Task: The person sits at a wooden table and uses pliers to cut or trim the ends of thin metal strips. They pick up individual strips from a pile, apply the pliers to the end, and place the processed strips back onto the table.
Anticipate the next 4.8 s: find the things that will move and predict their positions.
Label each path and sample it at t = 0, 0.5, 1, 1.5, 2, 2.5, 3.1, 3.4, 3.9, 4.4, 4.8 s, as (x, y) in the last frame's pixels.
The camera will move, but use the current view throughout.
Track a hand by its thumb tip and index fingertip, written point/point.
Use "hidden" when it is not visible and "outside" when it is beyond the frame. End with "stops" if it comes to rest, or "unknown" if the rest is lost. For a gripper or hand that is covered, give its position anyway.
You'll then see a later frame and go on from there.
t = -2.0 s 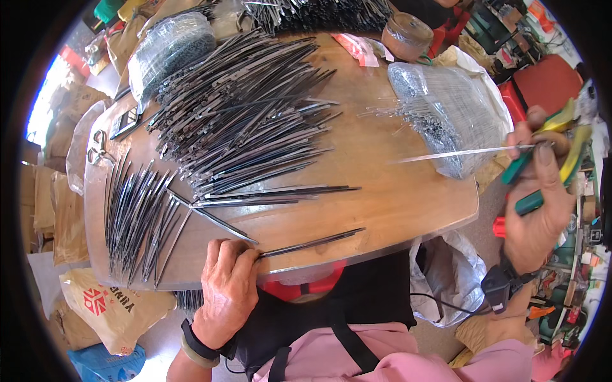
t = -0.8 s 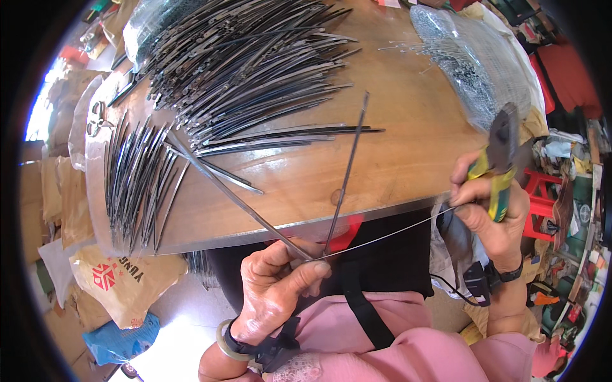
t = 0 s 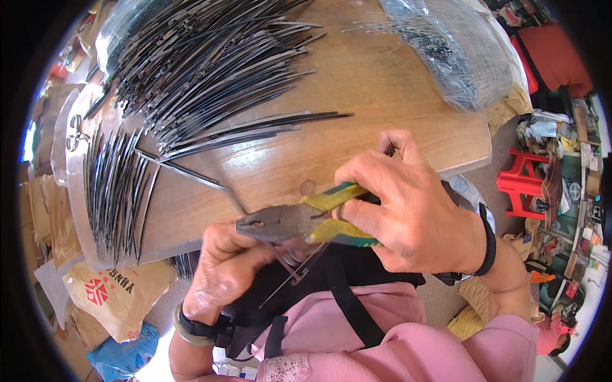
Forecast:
yellow and green pliers: (311, 220) (363, 217) (363, 226) (274, 237) (358, 169) (463, 43) hidden (527, 112) (484, 131) (485, 130) (380, 198)
hinged dark metal strip: (282, 260) (280, 249) (337, 273) (245, 247) (113, 176) hidden hidden hidden hidden hidden hidden
hinged dark metal strip: (182, 170) (182, 170) (182, 170) (182, 170) (182, 170) (190, 175) (137, 132) (76, 129) (278, 187) (277, 223) (311, 219)
thin silver wire: (292, 277) (299, 263) hidden hidden hidden hidden hidden hidden hidden hidden hidden
thin silver wire: hidden hidden hidden hidden hidden hidden hidden (460, 112) (429, 166) (388, 223) (352, 235)
left hand: (286, 250)/(300, 229) (298, 234)/(309, 242) (293, 248)/(291, 248) (227, 243)/(228, 245) (136, 179)/(130, 159) (140, 167)/(145, 150) (106, 144)/(108, 129) (75, 176)/(79, 159) (286, 269)/(308, 202) (315, 261)/(311, 245) (327, 269)/(326, 268)
right hand: (367, 225)/(354, 212) (377, 227)/(385, 205) (375, 265)/(368, 233) (313, 266)/(305, 238) (341, 214)/(345, 195) (449, 84)/(449, 73) (512, 43)/(516, 31) (497, 125)/(499, 120) (498, 184)/(490, 178) (465, 184)/(461, 173) (404, 215)/(404, 195)

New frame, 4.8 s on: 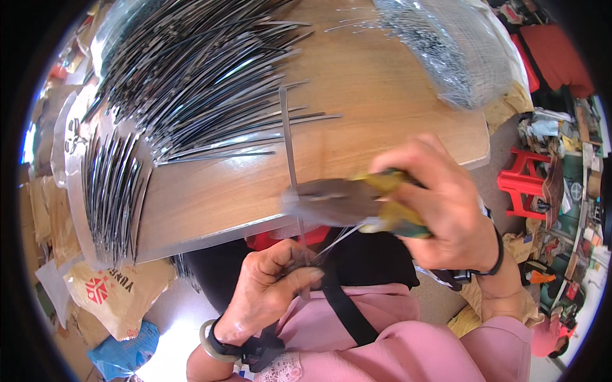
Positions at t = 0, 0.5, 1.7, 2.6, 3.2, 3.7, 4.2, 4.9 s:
yellow and green pliers: (368, 202) (326, 208) (347, 240) (411, 40) (444, 50) (538, 121) (504, 128) (392, 178)
hinged dark metal strip: (299, 222) (304, 233) (340, 284) (150, 225) (145, 224) stops
hinged dark metal strip: hidden hidden hidden hidden (221, 151) (262, 229) (229, 225) (278, 219)
thin silver wire: (340, 239) (326, 248) hidden hidden hidden hidden hidden hidden
thin silver wire: hidden hidden hidden hidden hidden hidden (341, 223) (335, 242)
left hand: (316, 272)/(315, 271) (308, 273)/(315, 247) (278, 254)/(278, 253) (127, 239)/(120, 229) (161, 181)/(160, 171) (203, 259)/(203, 255) (271, 276)/(271, 255) (297, 273)/(295, 267)
right hand: (394, 220)/(393, 199) (381, 225)/(370, 205) (363, 276)/(352, 243) (449, 64)/(437, 42) (462, 79)/(469, 60) (524, 117)/(531, 112) (472, 203)/(449, 185) (372, 233)/(370, 214)

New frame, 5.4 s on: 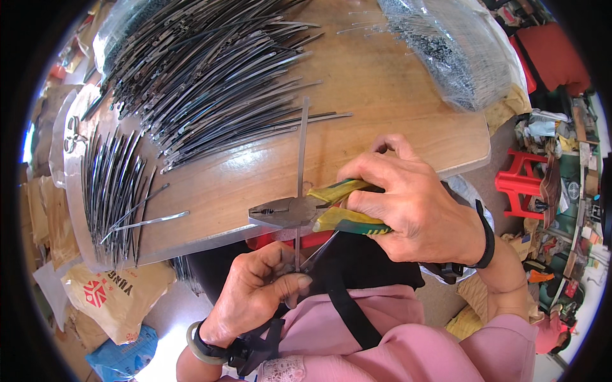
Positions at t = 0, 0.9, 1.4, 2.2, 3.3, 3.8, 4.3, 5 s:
yellow and green pliers: (318, 211) (369, 209) (354, 239) (302, 256) (438, 53) (570, 81) (510, 137) (452, 126)
hinged dark metal strip: (298, 234) (274, 246) (342, 287) (280, 282) (137, 206) hidden hidden hidden
hinged dark metal strip: hidden hidden hidden hidden hidden (252, 141) (217, 133) (244, 197)
thin silver wire: hidden hidden hidden hidden hidden hidden (423, 128) (374, 181)
left hand: (307, 278)/(303, 274) (301, 243)/(315, 250) (298, 245)/(298, 245) (254, 269)/(258, 264) (125, 224)/(116, 217) (181, 179)/(182, 162) (168, 175)/(162, 173) (258, 267)/(265, 225)
right hand: (376, 223)/(361, 207) (371, 227)/(388, 203) (373, 270)/(367, 239) (330, 284)/(323, 257) (444, 77)/(441, 64) (517, 98)/(527, 92) (480, 155)/(480, 151) (466, 192)/(454, 192)

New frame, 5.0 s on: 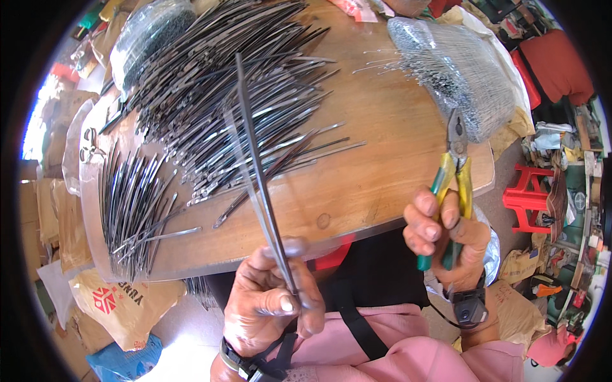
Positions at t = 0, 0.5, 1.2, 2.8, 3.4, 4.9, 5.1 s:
yellow and green pliers: (455, 167) (455, 178) (423, 182) (438, 178) (432, 212) (391, 238) (387, 231)
hinged dark metal strip: (273, 229) (263, 248) (231, 251) (248, 245) (300, 242) (310, 241) (313, 241)
thin silver wire: (386, 213) (338, 261) (318, 256) (331, 244) (351, 258) (338, 268) (344, 265)
left hand: (285, 290)/(290, 254) (314, 274)/(307, 263) (301, 271)/(288, 259) (292, 261)/(284, 249) (325, 288)/(323, 283) (328, 288)/(320, 287) (330, 290)/(322, 288)
right hand: (465, 226)/(455, 225) (419, 234)/(418, 217) (401, 238)/(396, 227) (413, 223)/(411, 214) (403, 231)/(410, 219) (407, 240)/(408, 233) (404, 238)/(401, 232)

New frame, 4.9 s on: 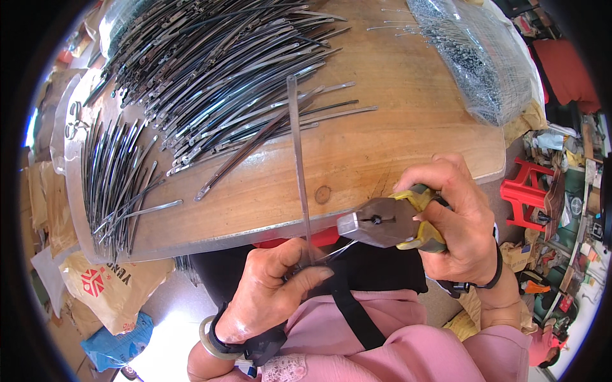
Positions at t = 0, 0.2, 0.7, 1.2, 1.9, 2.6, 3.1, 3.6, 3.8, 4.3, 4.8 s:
yellow and green pliers: (402, 220) (397, 211) (373, 222) (364, 222) (369, 225) (368, 225) (367, 223) (365, 221) (364, 220) (369, 217) (361, 218)
hinged dark metal strip: (307, 218) (310, 218) (312, 210) (302, 209) (300, 208) (313, 205) (314, 203) (312, 204) (312, 204) (319, 203) (307, 202)
left hand: (325, 273)/(316, 271) (327, 275)/(319, 272) (330, 277)/(323, 273) (328, 274)/(321, 272) (327, 274)/(329, 260) (327, 276)/(331, 255) (326, 273)/(329, 255) (326, 272)/(330, 254) (327, 270)/(331, 252) (331, 269)/(334, 253) (324, 269)/(329, 256)
right hand: (419, 224)/(423, 216) (415, 221)/(415, 214) (401, 224)/(401, 220) (399, 233)/(387, 217) (399, 227)/(396, 219) (397, 226)/(393, 218) (395, 225)/(391, 217) (397, 227)/(394, 219) (396, 225)/(393, 217) (393, 227)/(389, 213) (386, 230)/(382, 213)

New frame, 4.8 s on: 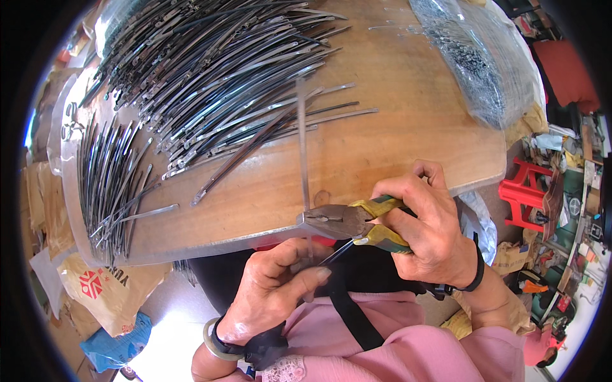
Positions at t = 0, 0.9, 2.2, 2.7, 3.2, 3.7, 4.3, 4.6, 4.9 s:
yellow and green pliers: (361, 223) (317, 253) (382, 259) (383, 206) (411, 229) (370, 265) (330, 244) (383, 161) (397, 151)
hinged dark metal strip: (307, 205) (308, 252) (308, 262) (315, 260) (373, 308) (368, 318) (224, 257) (260, 269) (284, 299)
left hand: (324, 274)/(328, 261) (333, 274)/(337, 266) (318, 265)/(321, 262) (349, 276)/(348, 268) (332, 262)/(322, 262) (322, 274)/(315, 272) (259, 262)/(255, 254) (298, 286)/(302, 275) (279, 251)/(327, 272)
right hand: (387, 234)/(383, 218) (368, 253)/(366, 241) (377, 294)/(377, 268) (360, 272)/(357, 252) (393, 267)/(395, 245) (382, 293)/(379, 264) (349, 287)/(350, 248) (369, 233)/(354, 219) (379, 206)/(373, 199)

